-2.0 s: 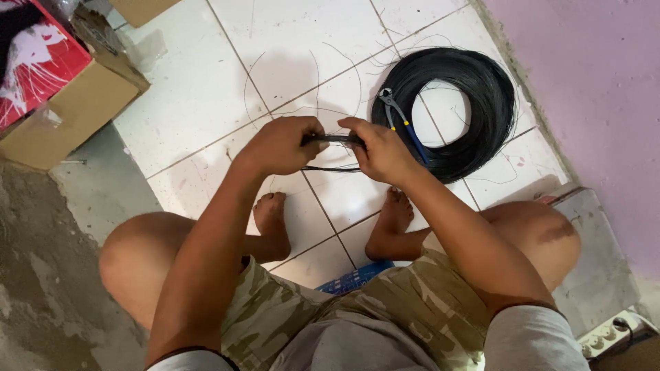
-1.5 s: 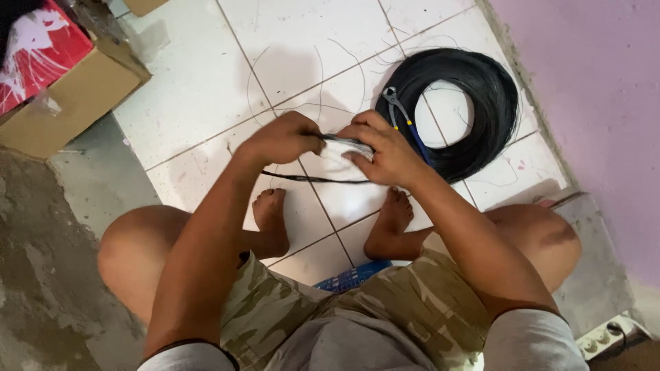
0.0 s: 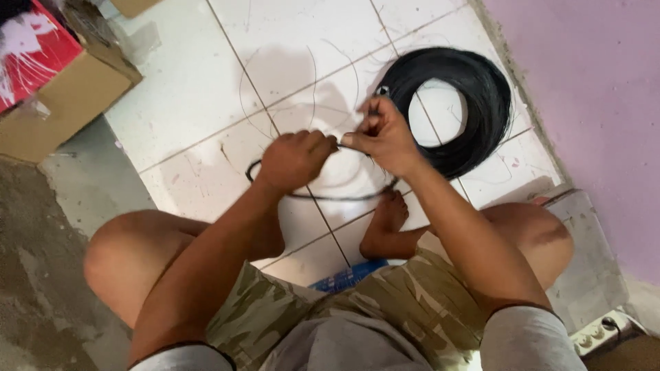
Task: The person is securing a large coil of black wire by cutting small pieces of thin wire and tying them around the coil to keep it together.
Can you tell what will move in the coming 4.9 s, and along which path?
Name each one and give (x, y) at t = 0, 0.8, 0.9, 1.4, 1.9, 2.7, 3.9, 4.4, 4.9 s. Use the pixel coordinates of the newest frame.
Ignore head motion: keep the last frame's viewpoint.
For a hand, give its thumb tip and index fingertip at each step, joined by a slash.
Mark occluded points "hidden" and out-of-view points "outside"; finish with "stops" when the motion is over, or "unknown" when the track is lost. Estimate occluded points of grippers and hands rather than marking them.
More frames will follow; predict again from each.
small loop of black wire: (322, 170) (321, 162) (318, 157) (314, 166) (320, 167) (310, 154) (327, 144) (331, 172) (324, 204)
left hand: (331, 148)/(331, 141) (344, 150)/(345, 131) (342, 148)/(342, 139) (321, 126)/(323, 122) (324, 124)/(325, 123) (288, 91)/(287, 100) (325, 143)/(319, 151) (355, 150)/(354, 153) (341, 144)/(346, 141)
right hand: (343, 139)/(359, 114) (351, 145)/(356, 128) (352, 140)/(358, 123) (346, 167)/(343, 153) (355, 174)/(357, 166) (346, 152)/(386, 153) (349, 137)/(351, 141) (352, 152)/(358, 154) (335, 162)/(345, 167)

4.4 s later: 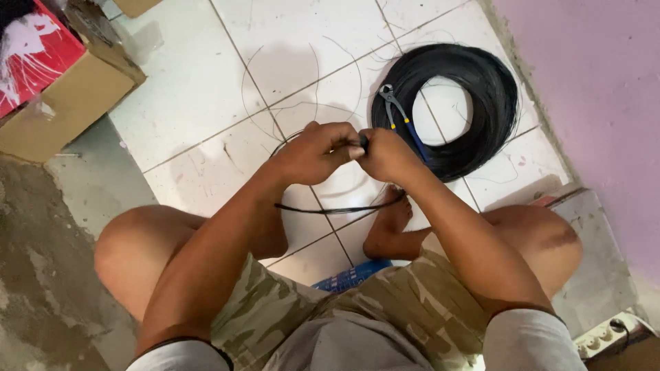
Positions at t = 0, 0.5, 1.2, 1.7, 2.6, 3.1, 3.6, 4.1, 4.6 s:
small loop of black wire: (334, 172) (326, 205) (327, 153) (329, 158) (323, 151) (314, 161) (320, 161) (318, 162) (333, 136)
left hand: (358, 150)/(356, 153) (344, 144)/(349, 141) (325, 132)/(323, 118) (327, 122)/(328, 119) (337, 124)/(333, 122) (336, 118)/(333, 111) (341, 131)/(340, 127) (338, 120)/(327, 120) (332, 132)/(335, 110)
right hand: (355, 152)/(361, 153) (338, 162)/(348, 167) (354, 148)/(365, 150) (352, 134)/(357, 113) (367, 139)/(367, 109) (353, 147)/(364, 146) (350, 143)/(360, 152) (349, 147)/(355, 160) (356, 132)/(361, 144)

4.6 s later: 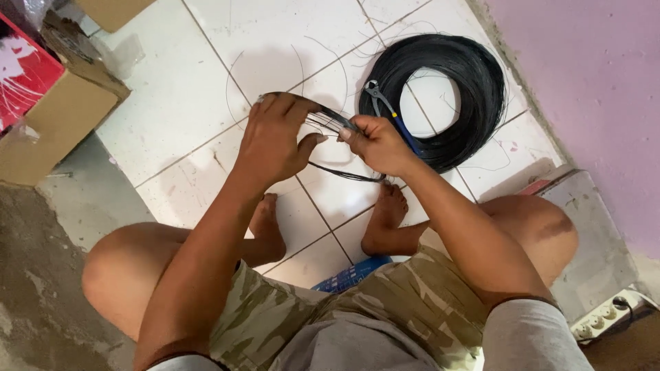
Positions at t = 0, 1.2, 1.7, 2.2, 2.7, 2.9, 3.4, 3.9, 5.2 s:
small loop of black wire: (318, 138) (310, 143) (337, 226) (317, 143) (308, 174) (314, 167) (326, 173) (334, 160) (320, 169)
left hand: (316, 135)/(317, 112) (341, 167)/(339, 170) (333, 124)/(335, 131) (328, 118)/(332, 118) (324, 118)/(323, 118) (324, 129)/(324, 114) (336, 128)/(331, 101) (335, 123)/(332, 123) (335, 134)/(334, 125)
right hand: (341, 133)/(347, 144) (346, 146)/(352, 139) (355, 141)/(357, 143) (338, 132)/(343, 138) (342, 129)/(339, 137) (351, 122)/(349, 135) (366, 107)/(368, 82) (366, 136)/(360, 135) (351, 134)/(347, 119)

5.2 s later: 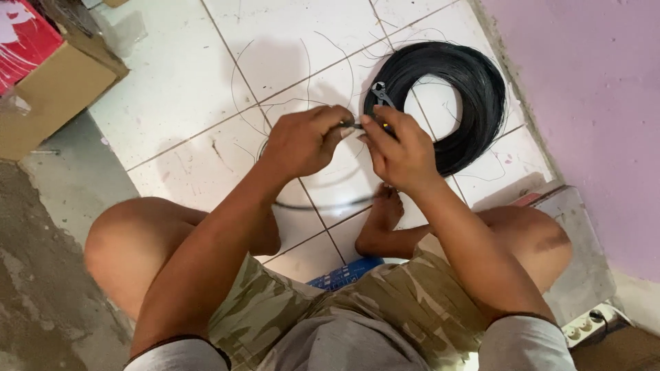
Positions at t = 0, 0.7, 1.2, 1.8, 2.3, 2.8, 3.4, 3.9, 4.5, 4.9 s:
small loop of black wire: (330, 165) (330, 141) (330, 157) (322, 140) (314, 136) (314, 146) (316, 137) (330, 115) (324, 130) (330, 152)
left hand: (347, 131)/(347, 123) (346, 141)/(351, 140) (347, 132)/(351, 133) (321, 134)/(322, 112) (328, 125)/(331, 100) (330, 126)/(333, 114) (342, 119)/(336, 119) (316, 108)/(302, 126) (317, 107)/(298, 124) (349, 129)/(334, 134)
right hand: (363, 133)/(362, 117) (365, 133)/(370, 133) (360, 128)/(357, 125) (345, 127)/(355, 99) (352, 110)/(348, 89) (364, 120)/(359, 114) (359, 122)/(349, 114) (391, 102)/(393, 84) (371, 137)/(370, 114) (358, 139)/(357, 126)

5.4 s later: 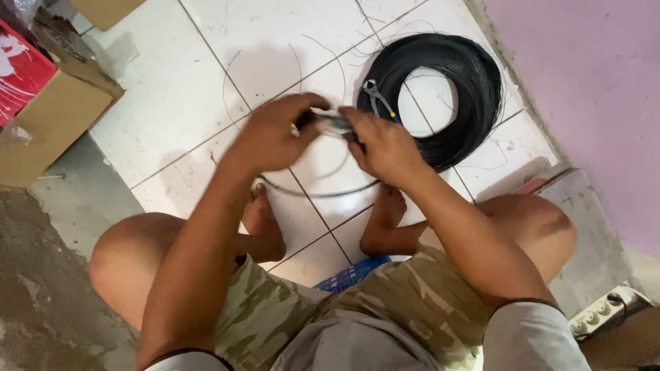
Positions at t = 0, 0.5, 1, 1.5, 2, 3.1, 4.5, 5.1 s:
small loop of black wire: (320, 156) (331, 161) (329, 154) (326, 160) (330, 139) (286, 97) (298, 122) (279, 130)
left hand: (323, 127)/(330, 103) (340, 122)/(330, 146) (340, 121)/(336, 136) (338, 125)/(333, 141) (299, 125)/(302, 116) (298, 165)/(298, 167) (304, 184)/(303, 185) (309, 183)/(301, 174)
right hand: (349, 140)/(341, 110) (354, 130)/(348, 119) (355, 120)/(358, 118) (339, 140)/(355, 140) (347, 131)/(351, 117) (310, 163)/(316, 164) (315, 175)/(316, 180) (320, 177)/(317, 164)

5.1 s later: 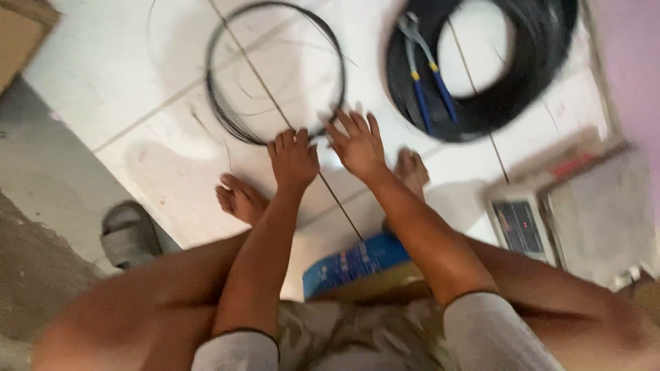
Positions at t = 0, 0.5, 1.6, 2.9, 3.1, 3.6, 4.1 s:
blue-handled cutting pliers: (423, 66) (423, 66) (438, 55) (346, 80) (345, 75) (349, 83) (349, 83)
left hand: (313, 147)/(304, 134) (409, 133)/(410, 112) (425, 96)/(431, 67) (364, 114)/(344, 86) (393, 112)/(379, 78) (406, 138)/(433, 117) (419, 118)/(416, 116)
right hand: (328, 141)/(325, 124) (418, 134)/(419, 117) (421, 105)/(440, 68) (346, 106)/(353, 90) (373, 112)/(370, 91) (418, 143)/(428, 129) (428, 133)/(430, 131)

